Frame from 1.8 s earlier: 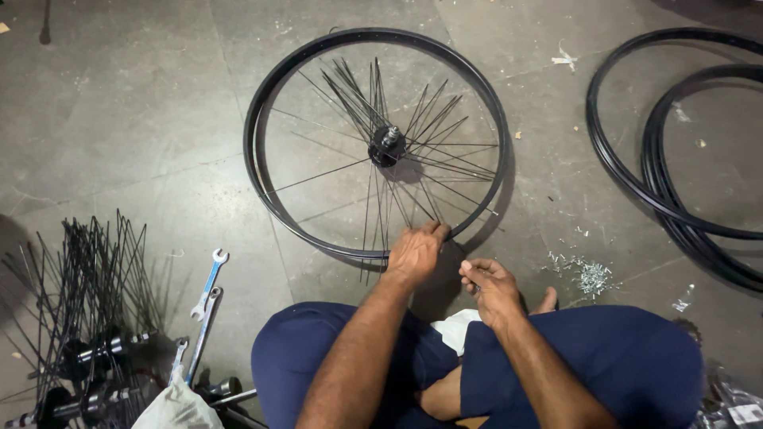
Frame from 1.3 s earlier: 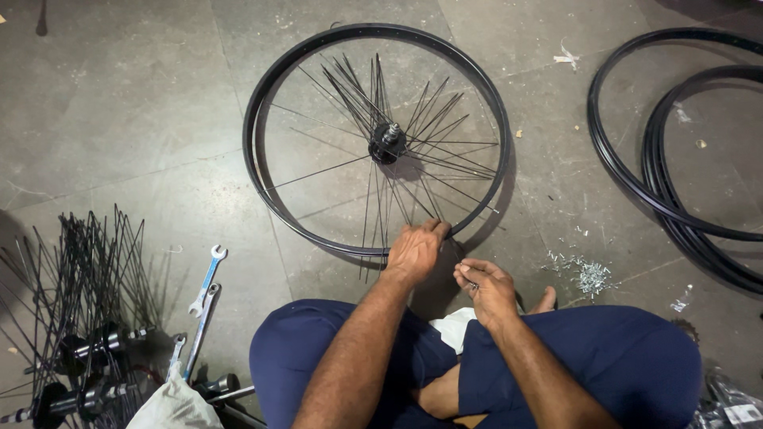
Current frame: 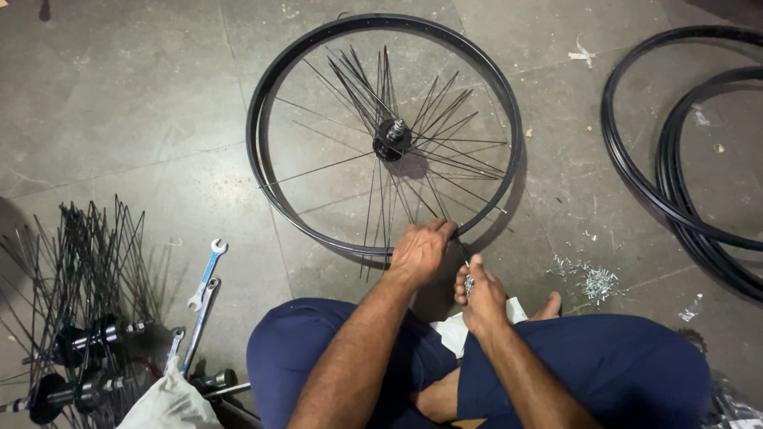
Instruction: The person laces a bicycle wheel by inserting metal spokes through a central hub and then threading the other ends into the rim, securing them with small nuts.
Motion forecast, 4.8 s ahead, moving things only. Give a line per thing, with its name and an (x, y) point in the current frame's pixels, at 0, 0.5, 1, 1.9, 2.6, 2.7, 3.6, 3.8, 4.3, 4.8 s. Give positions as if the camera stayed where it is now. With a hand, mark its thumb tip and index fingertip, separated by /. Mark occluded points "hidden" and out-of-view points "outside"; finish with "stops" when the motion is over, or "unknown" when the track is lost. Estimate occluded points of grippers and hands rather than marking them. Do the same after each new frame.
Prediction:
black bicycle wheel with hub and spokes: (385, 137) (385, 138) (384, 134) (420, 158) (412, 160) (409, 161) (420, 164) stops
handful of small silver spoke nuts: (469, 285) (467, 286) (466, 281) (517, 247) (515, 246) (512, 244) (530, 242) (542, 239) (552, 231) (555, 231)
left hand: (442, 240)/(451, 225) (445, 240)/(451, 226) (442, 238)/(450, 222) (413, 170)/(413, 185) (372, 159)/(376, 161) (364, 165)/(365, 164) (479, 246)/(477, 255) (488, 234)/(491, 244) (502, 237)/(500, 245) (506, 239)/(504, 253)
right hand: (476, 257)/(464, 271) (478, 259)/(463, 275) (478, 257)/(461, 269) (507, 231)/(513, 237) (507, 227)/(508, 233) (505, 224)/(505, 231) (519, 222)/(525, 229) (536, 211)/(536, 225) (545, 205)/(541, 213) (555, 204)/(544, 214)

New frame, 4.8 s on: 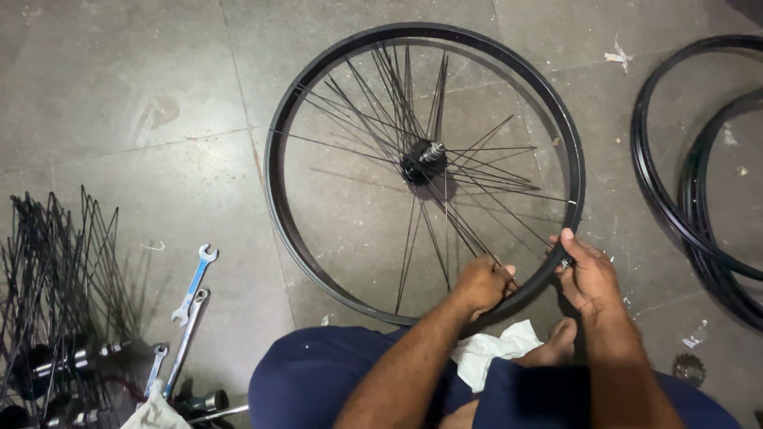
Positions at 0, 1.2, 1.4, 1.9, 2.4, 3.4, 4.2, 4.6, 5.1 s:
black bicycle wheel with hub and spokes: (424, 170) (417, 178) (412, 189) (424, 174) stops
handful of small silver spoke nuts: (565, 262) (558, 336) (553, 333) (550, 317) (548, 309) (539, 318) (535, 308) (535, 301) (532, 301)
left hand: (513, 269)/(509, 282) (510, 259)/(508, 269) (504, 261)/(499, 270) (519, 261)/(516, 273) (526, 269)/(520, 278) (516, 258)/(514, 269) stops
right hand: (568, 234)/(554, 241) (557, 317)/(552, 307) (547, 311)/(541, 302) (547, 299)/(541, 290) (547, 292)/(543, 285) (534, 294)/(533, 285) (533, 285)/(526, 291) (550, 277)/(528, 290) (545, 272)/(525, 296)

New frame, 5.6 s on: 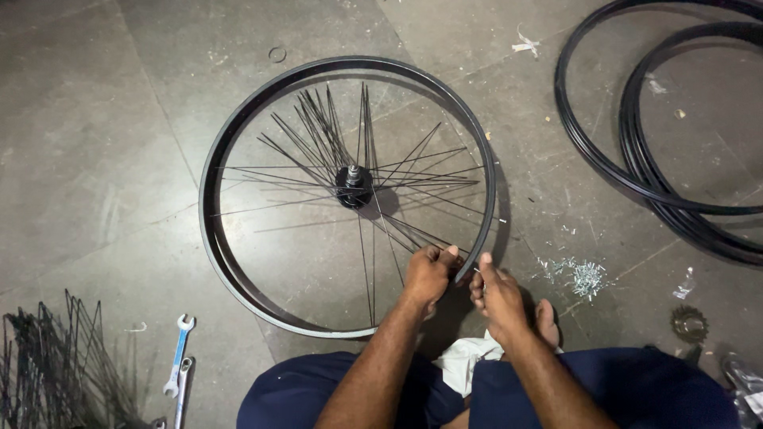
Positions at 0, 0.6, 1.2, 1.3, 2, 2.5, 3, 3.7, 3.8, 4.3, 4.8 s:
black bicycle wheel with hub and spokes: (349, 193) (349, 193) (367, 185) (367, 183) (377, 179) (361, 189) stops
handful of small silver spoke nuts: (484, 290) (484, 286) (511, 257) (514, 257) (525, 257) (500, 320) (502, 320) (498, 313) (498, 314) (493, 313) (478, 309)
left hand: (455, 247)/(458, 261) (455, 247)/(457, 261) (454, 277)/(443, 278) (451, 267)/(445, 274) (470, 260)/(469, 270) (465, 261)/(461, 272) (467, 262)/(463, 273) (467, 260)/(465, 273) (467, 261)/(465, 273) (465, 260)/(461, 272) (462, 260)/(458, 273)
right hand: (485, 259)/(479, 282) (493, 256)/(473, 278) (504, 233)/(507, 238) (510, 232)/(512, 236) (534, 234)/(526, 237) (499, 303)/(495, 296) (492, 292)/(496, 294) (491, 291)/(490, 285) (491, 291)/(490, 284) (488, 292)/(485, 285) (480, 281)/(473, 285)

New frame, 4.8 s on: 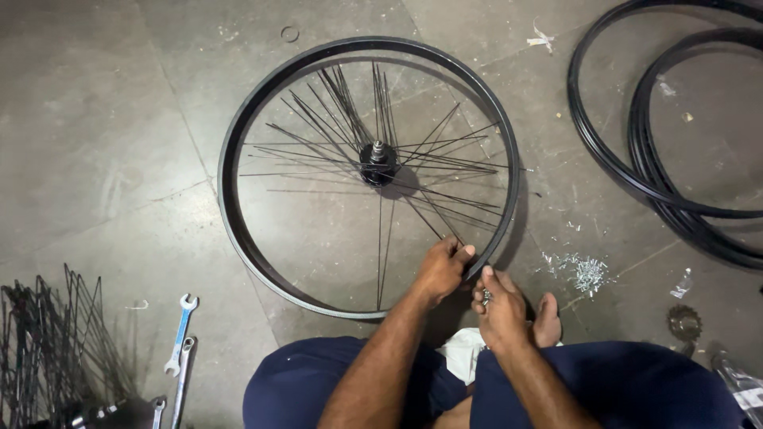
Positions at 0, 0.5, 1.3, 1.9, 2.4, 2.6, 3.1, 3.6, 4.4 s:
handful of small silver spoke nuts: (486, 296) (487, 297) (486, 300) (477, 278) (483, 277) hidden hidden hidden hidden
left hand: (473, 247)/(468, 259) (470, 247)/(465, 260) (470, 250)/(467, 263) (462, 237)/(453, 247) (418, 214)/(405, 208) (340, 174)/(333, 156) (356, 188)/(355, 196) (318, 164)/(326, 160) (397, 250)/(395, 257)
right hand: (489, 268)/(482, 272) (496, 271)/(483, 276) (487, 272)/(482, 274) (475, 252)/(471, 257) (468, 259)/(471, 261) (466, 258)/(476, 262) (465, 252)/(475, 255) (463, 258)/(468, 262) (460, 248)/(464, 250)

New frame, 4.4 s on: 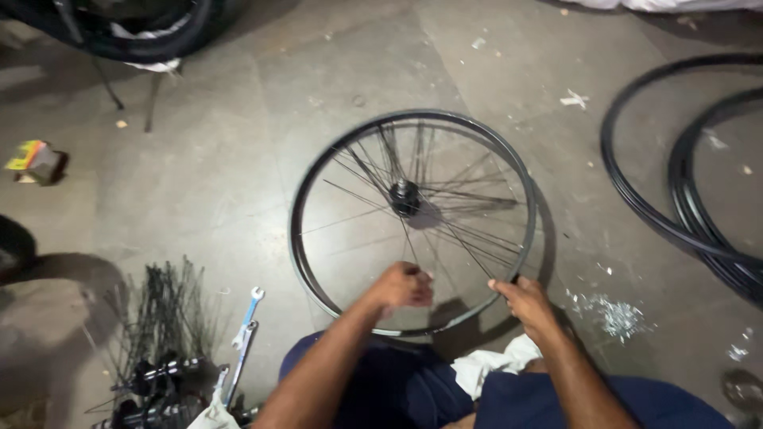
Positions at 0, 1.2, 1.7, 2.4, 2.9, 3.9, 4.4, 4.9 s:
black bicycle wheel with hub and spokes: (411, 216) (422, 204) (425, 203) (412, 201) stops
handful of small silver spoke nuts: hidden (538, 280) (542, 283) (536, 328) (527, 328) (528, 320) (522, 319) (516, 324)
left hand: (430, 274)/(429, 281) (495, 281)/(494, 293) (495, 284)/(493, 295) (493, 272)/(491, 283) stops
right hand: (492, 284)/(498, 287) (543, 257)/(536, 260) (548, 260)/(540, 263) (533, 308)/(529, 301) (521, 308)/(520, 300) (529, 298)/(519, 296) (521, 304)/(517, 297) (512, 307)/(511, 301)

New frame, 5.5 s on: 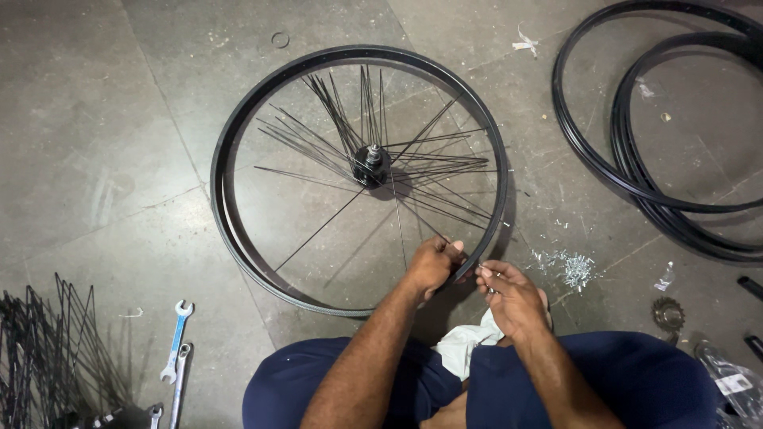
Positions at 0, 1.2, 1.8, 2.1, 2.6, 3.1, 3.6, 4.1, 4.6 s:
handful of small silver spoke nuts: (491, 288) (484, 288) (479, 282) (480, 283) (477, 270) (491, 260) (491, 257) (487, 260) (495, 252)
left hand: (459, 241)/(459, 253) (457, 241)/(459, 252) (455, 240)/(455, 251) (456, 241)/(456, 252) (466, 260)/(459, 259) (444, 253)/(436, 257) (443, 244)/(434, 252) (444, 243)/(435, 249) (450, 249)/(439, 258)
right hand: (485, 273)/(485, 265) (481, 262)/(475, 268) (482, 256)/(473, 273) (484, 255)/(476, 274) (475, 245)/(471, 251) (492, 232)/(491, 235) (490, 229)/(487, 234) (487, 233)/(484, 234) (501, 225)/(494, 230)

